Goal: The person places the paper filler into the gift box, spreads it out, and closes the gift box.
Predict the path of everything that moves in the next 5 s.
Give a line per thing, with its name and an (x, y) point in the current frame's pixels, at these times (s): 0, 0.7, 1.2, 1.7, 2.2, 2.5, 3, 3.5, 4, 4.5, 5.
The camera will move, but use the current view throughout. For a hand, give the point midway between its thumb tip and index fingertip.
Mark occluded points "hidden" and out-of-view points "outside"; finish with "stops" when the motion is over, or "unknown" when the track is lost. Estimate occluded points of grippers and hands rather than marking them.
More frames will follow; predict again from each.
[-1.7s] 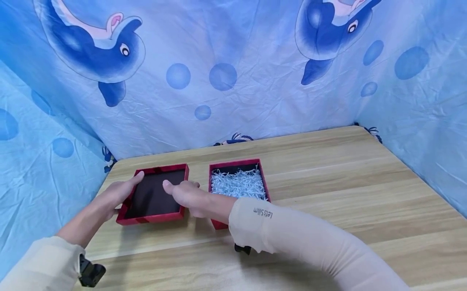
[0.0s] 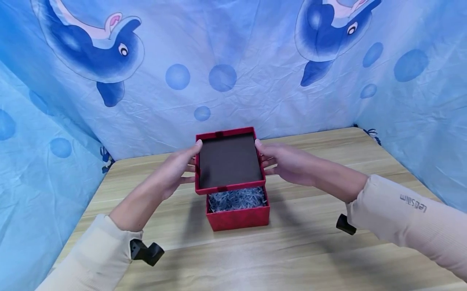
red gift box lid with bow: (229, 160) (230, 155) (228, 149) (227, 147) (228, 147) (228, 146) (230, 145) (232, 149) (234, 151) (232, 156) (233, 169)
left hand: (198, 149) (199, 144) (192, 135) (189, 131) (190, 137) (190, 142) (194, 152) (196, 166) (197, 172) (197, 179) (201, 195)
right hand: (246, 150) (249, 144) (254, 138) (254, 136) (255, 134) (253, 136) (259, 150) (260, 161) (261, 164) (259, 172) (259, 186)

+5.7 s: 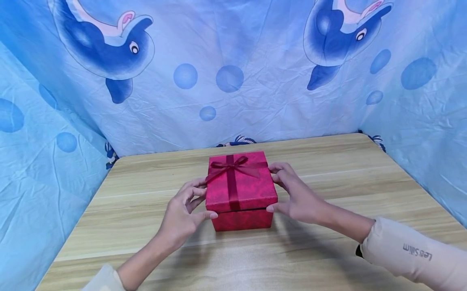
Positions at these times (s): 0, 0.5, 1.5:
red gift box lid with bow: (241, 180) (240, 183) (242, 191)
left hand: (208, 207) (207, 209) (212, 218)
right hand: (263, 198) (262, 201) (263, 211)

